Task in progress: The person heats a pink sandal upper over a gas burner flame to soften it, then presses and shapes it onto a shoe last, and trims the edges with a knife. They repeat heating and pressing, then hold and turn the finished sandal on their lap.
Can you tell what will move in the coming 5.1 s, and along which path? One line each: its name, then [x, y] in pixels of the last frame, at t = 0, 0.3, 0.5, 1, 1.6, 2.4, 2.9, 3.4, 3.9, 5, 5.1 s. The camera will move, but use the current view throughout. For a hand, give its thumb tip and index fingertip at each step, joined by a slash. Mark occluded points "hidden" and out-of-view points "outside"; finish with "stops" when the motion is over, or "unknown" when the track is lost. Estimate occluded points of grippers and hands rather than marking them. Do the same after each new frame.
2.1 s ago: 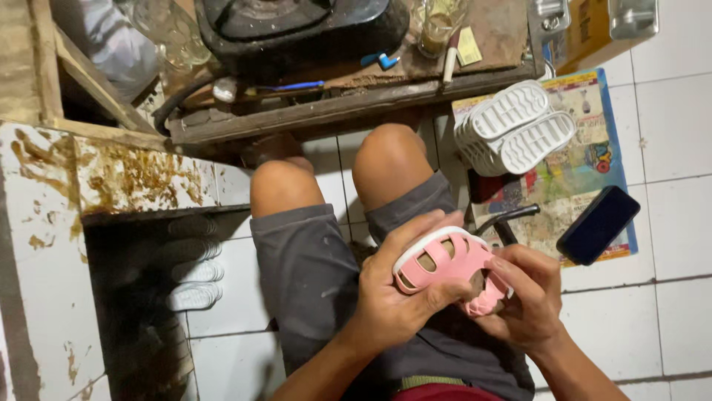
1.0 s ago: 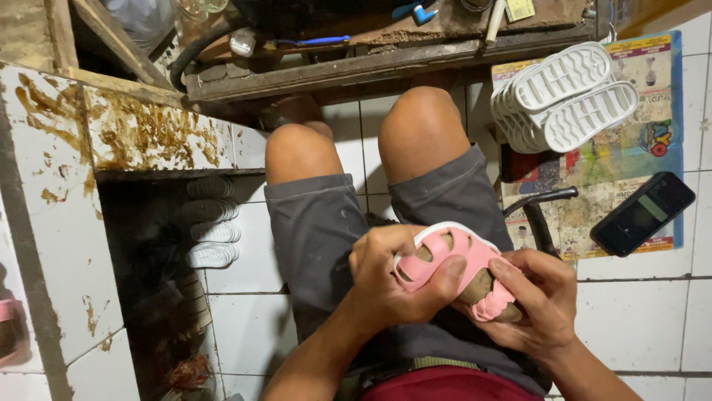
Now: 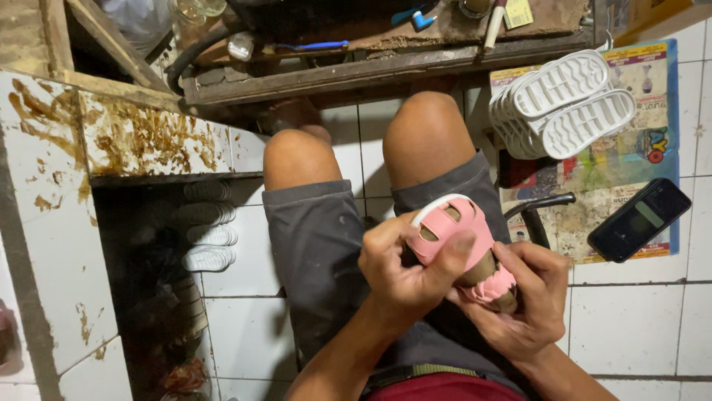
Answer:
pink sandal with white sole on a last: [463, 247] [462, 249] [459, 250] [516, 220] [640, 157] [673, 147] [630, 127] [473, 199] [453, 197] [504, 219] [506, 220]
left hand: [465, 237]/[420, 221] [463, 237]/[424, 222] [466, 247]/[430, 224] [503, 260]/[442, 181] [467, 231]/[464, 203] [472, 224]/[475, 208] [490, 204]/[490, 181] [494, 218]/[485, 156] [486, 212]/[463, 151] [530, 285]/[499, 159] [533, 292]/[507, 156]
right hand: [450, 283]/[499, 248] [450, 285]/[497, 248] [450, 288]/[496, 253] [523, 257]/[569, 231] [637, 150]/[678, 156] [689, 169]/[654, 150] [618, 172]/[599, 152] [506, 252]/[503, 200] [473, 231]/[469, 197] [494, 290]/[551, 222] [496, 284]/[557, 214]

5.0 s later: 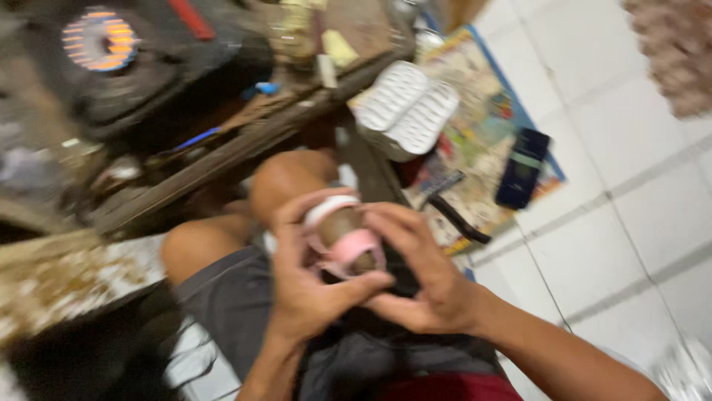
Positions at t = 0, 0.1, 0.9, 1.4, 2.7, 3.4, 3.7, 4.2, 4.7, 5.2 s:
pink sandal with white sole on a last: [345, 236] [348, 236] [367, 292] [366, 306] [499, 122] [482, 129] [482, 130] [499, 103] [259, 232] [253, 287]
left hand: [381, 281]/[321, 192] [389, 285]/[326, 187] [400, 341]/[367, 253] [276, 338]/[261, 234] [289, 267]/[306, 245] [289, 266]/[306, 262] [291, 264]/[307, 263] [291, 262]/[305, 261] [303, 254]/[235, 209] [253, 318]/[216, 265]
right hand: [370, 294]/[370, 226] [369, 288]/[369, 219] [383, 345]/[364, 225] [382, 349]/[363, 290] [524, 105]/[502, 112] [481, 129]/[524, 93] [474, 132]/[516, 102] [517, 114]/[481, 106] [323, 296]/[305, 235] [301, 272]/[276, 244]

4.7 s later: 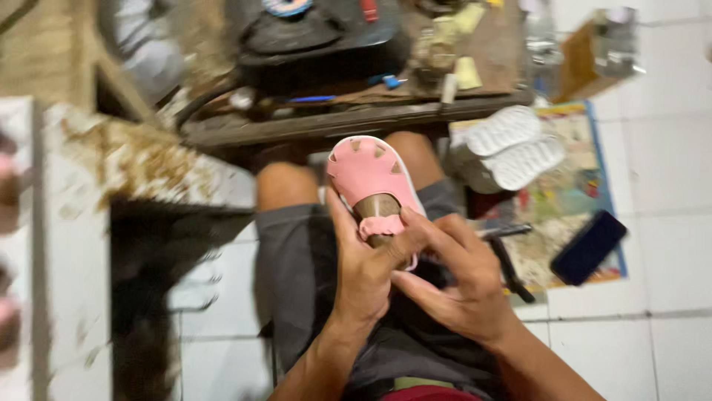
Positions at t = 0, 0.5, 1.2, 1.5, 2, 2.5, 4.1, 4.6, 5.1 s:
pink sandal with white sole on a last: [373, 195] [342, 240] [343, 255] [356, 246] [362, 245] [356, 243] outside outside outside
dark metal cobbler's hammer: [503, 254] [503, 254] [503, 254] [500, 243] [492, 260] [483, 252] hidden hidden hidden
left hand: [419, 226]/[364, 167] [349, 263]/[326, 207] [336, 252]/[331, 222] [350, 239]/[344, 214] [362, 240]/[350, 217] [360, 245]/[349, 218] outside outside outside
right hand: [400, 275]/[411, 215] [397, 244]/[370, 214] [480, 221]/[474, 207] [486, 245]/[485, 217] [450, 266]/[426, 260] [435, 265]/[413, 258] unknown

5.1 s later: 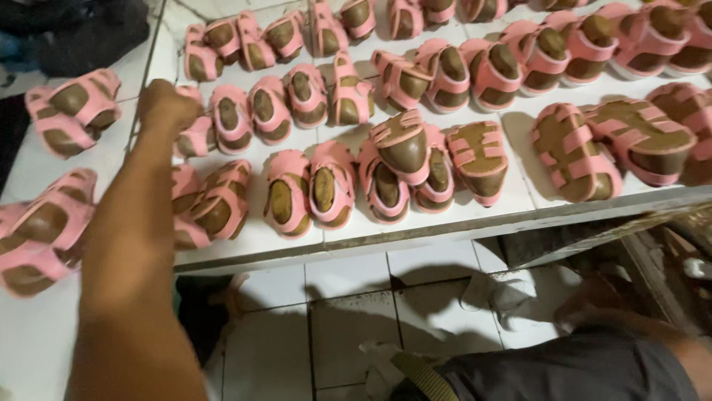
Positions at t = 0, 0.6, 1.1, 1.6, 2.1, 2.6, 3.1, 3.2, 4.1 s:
pink sandal with white sole on a last: [195, 123] [259, 128] hidden hidden hidden hidden hidden hidden hidden
pink sandal upper on a last: hidden [473, 350] outside outside outside outside outside outside outside
white rubber sole: hidden hidden hidden hidden hidden [511, 308] [680, 302] outside outside
left hand: [208, 93]/[193, 77] [349, 315]/[335, 229] outside outside [550, 300]/[545, 288] [522, 303]/[513, 293] [684, 312]/[697, 293] outside outside

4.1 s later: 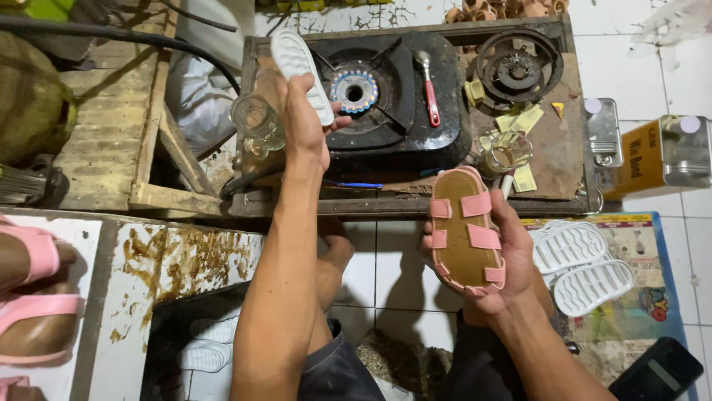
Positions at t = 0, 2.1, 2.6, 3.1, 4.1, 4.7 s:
pink sandal upper on a last: [466, 232] hidden [357, 94] [485, 266] [401, 375] [397, 386]
white rubber sole: [301, 76] [349, 230] [340, 224] [364, 264] [363, 340] [366, 347]
left hand: [312, 56]/[293, 34] [308, 211]/[352, 185] [283, 204]/[342, 176] [307, 241]/[359, 205] [339, 370]/[359, 310] [340, 374]/[364, 321]

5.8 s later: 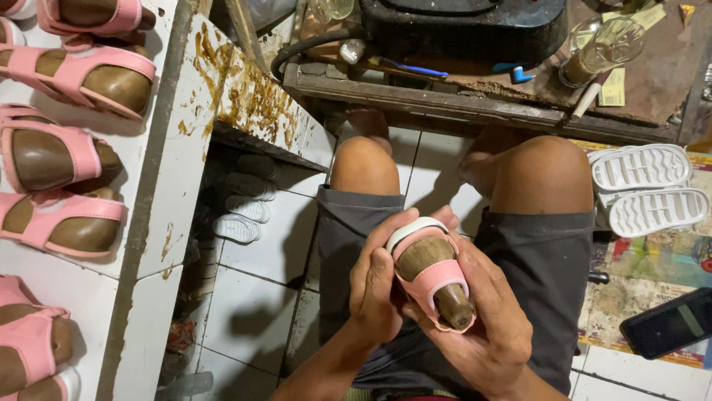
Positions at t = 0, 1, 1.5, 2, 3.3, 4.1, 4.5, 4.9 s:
pink sandal upper on a last: [434, 276] [435, 278] [442, 286] [457, 323] [465, 375] [460, 375] [433, 323] [424, 294]
white rubber sole: [414, 231] [412, 236] [416, 248] [444, 279] [460, 320] [452, 332] [459, 297] [451, 269]
left hand: [376, 251]/[413, 213] [376, 256]/[415, 224] [391, 272]/[420, 234] [412, 268]/[448, 261] [428, 331]/[454, 326] [441, 374]/[451, 337] [429, 315]/[438, 276] [418, 290]/[424, 249]
right hand: [404, 302]/[460, 249] [406, 301]/[458, 248] [412, 309]/[458, 250] [462, 341]/[466, 309] [475, 371]/[491, 329] [461, 378]/[503, 319] [476, 361]/[482, 296] [484, 341]/[491, 279]

